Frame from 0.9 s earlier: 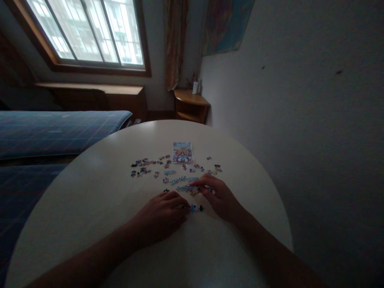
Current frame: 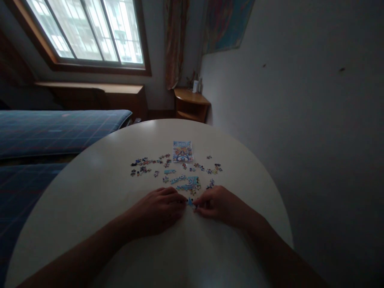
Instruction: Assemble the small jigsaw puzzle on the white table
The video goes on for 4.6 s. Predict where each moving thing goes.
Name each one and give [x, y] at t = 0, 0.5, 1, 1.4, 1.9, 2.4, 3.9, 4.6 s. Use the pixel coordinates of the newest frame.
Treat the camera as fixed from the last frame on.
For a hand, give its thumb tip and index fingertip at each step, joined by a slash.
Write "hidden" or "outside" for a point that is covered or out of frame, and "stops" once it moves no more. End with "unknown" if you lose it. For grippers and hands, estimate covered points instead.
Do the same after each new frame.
navy and pale-blue puzzle piece: [196, 206] [198, 207] [197, 206] [198, 206] [195, 209] [186, 209] stops
right hand: [199, 212]/[195, 211] [200, 213]/[199, 207] [200, 212]/[198, 209] [203, 213]/[201, 210] [198, 213]/[197, 208] [191, 214]/[188, 209] [193, 211]/[190, 204] [191, 212]/[191, 205]

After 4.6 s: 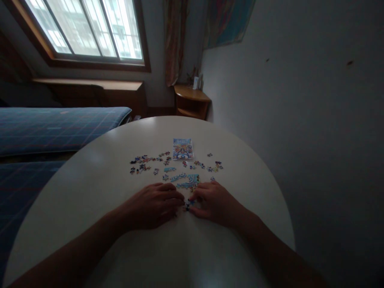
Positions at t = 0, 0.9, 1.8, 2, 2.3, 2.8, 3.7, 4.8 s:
left hand: [176, 209]/[183, 208] [174, 209]/[179, 208] [187, 209]/[186, 210] [184, 209]/[185, 210] [178, 208]/[185, 208] [176, 209]/[184, 212] [177, 212]/[185, 213] [181, 213]/[183, 214]
right hand: [191, 210]/[191, 203] [194, 206]/[190, 199] [193, 208]/[190, 203] [192, 207]/[189, 202] [190, 214]/[188, 205] [187, 208]/[191, 210] [196, 210]/[198, 211] [196, 215]/[197, 211]

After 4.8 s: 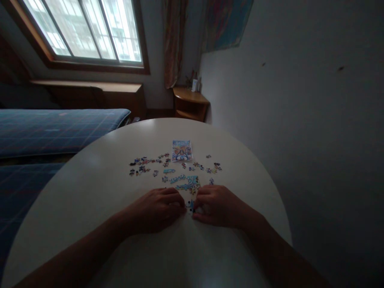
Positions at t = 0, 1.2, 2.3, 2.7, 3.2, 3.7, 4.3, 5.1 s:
navy and pale-blue puzzle piece: [193, 210] [193, 215] [193, 217] [193, 218] [192, 219] [191, 219] [188, 220] [187, 222]
right hand: [196, 217]/[196, 212] [202, 218]/[196, 215] [198, 221]/[193, 218] [196, 222]/[195, 218] [195, 222]/[196, 218] [196, 222]/[197, 218] [191, 227]/[196, 217] [193, 219]/[192, 220]

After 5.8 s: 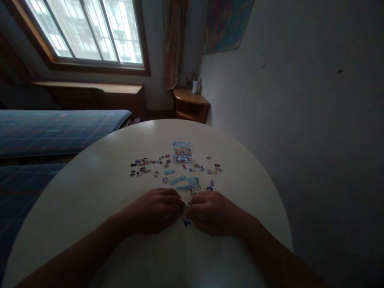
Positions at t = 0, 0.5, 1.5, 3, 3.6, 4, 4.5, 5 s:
joined light-blue and navy puzzle pieces: [188, 204] [186, 205] [183, 206] [187, 213] [187, 213] [187, 213] [189, 211] [189, 209]
dark patterned puzzle piece: [142, 169] [142, 169] [136, 172] [173, 186] [183, 198] [195, 204] [199, 207] [201, 208]
left hand: [178, 214]/[182, 217] [178, 214]/[180, 218] [138, 173]/[138, 173] [174, 187]/[174, 186] [188, 202]/[184, 201] [181, 217]/[181, 204] [180, 225]/[188, 221] [181, 222]/[185, 222]
right hand: [193, 217]/[189, 219] [193, 221]/[186, 228] [191, 210]/[187, 211] [193, 200]/[190, 194] [187, 204]/[186, 196] [202, 209]/[190, 204] [203, 211]/[201, 206] [204, 208]/[203, 201]

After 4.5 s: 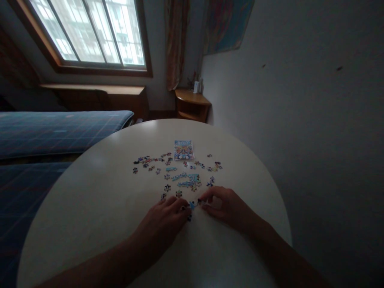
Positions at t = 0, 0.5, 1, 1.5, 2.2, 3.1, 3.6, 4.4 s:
left hand: [181, 219]/[189, 216] [183, 216]/[186, 217] [183, 224]/[185, 225] [184, 219]/[185, 222] [185, 217]/[190, 216] [187, 211]/[193, 205] [190, 201]/[193, 199] [189, 197]/[189, 197]
right hand: [204, 206]/[201, 201] [204, 203]/[203, 196] [203, 206]/[203, 205] [203, 203]/[195, 201] [207, 206]/[204, 205] [203, 199]/[198, 197] [198, 197]/[196, 197] [198, 200]/[193, 192]

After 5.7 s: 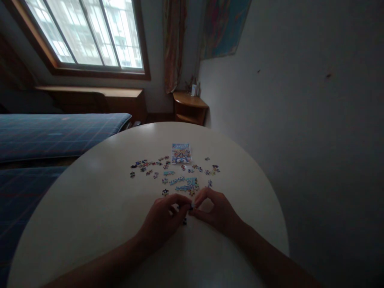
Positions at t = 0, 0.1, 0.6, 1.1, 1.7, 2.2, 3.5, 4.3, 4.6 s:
dark patterned puzzle piece: [191, 209] [193, 208] [191, 206] [193, 202] [194, 202] [195, 205] [194, 215] stops
left hand: [186, 205]/[191, 206] [186, 207]/[193, 207] [184, 204]/[186, 205] [186, 202]/[186, 203] [188, 206]/[188, 202] [185, 207]/[187, 205] [181, 233]/[183, 236] [178, 242]/[186, 238] [179, 236]/[183, 237]
right hand: [190, 212]/[198, 207] [189, 212]/[198, 207] [195, 209]/[192, 199] [193, 207]/[193, 200] [192, 208]/[194, 201] [193, 211]/[195, 203] [198, 222]/[195, 212] [200, 220]/[192, 218] [197, 221]/[193, 218]

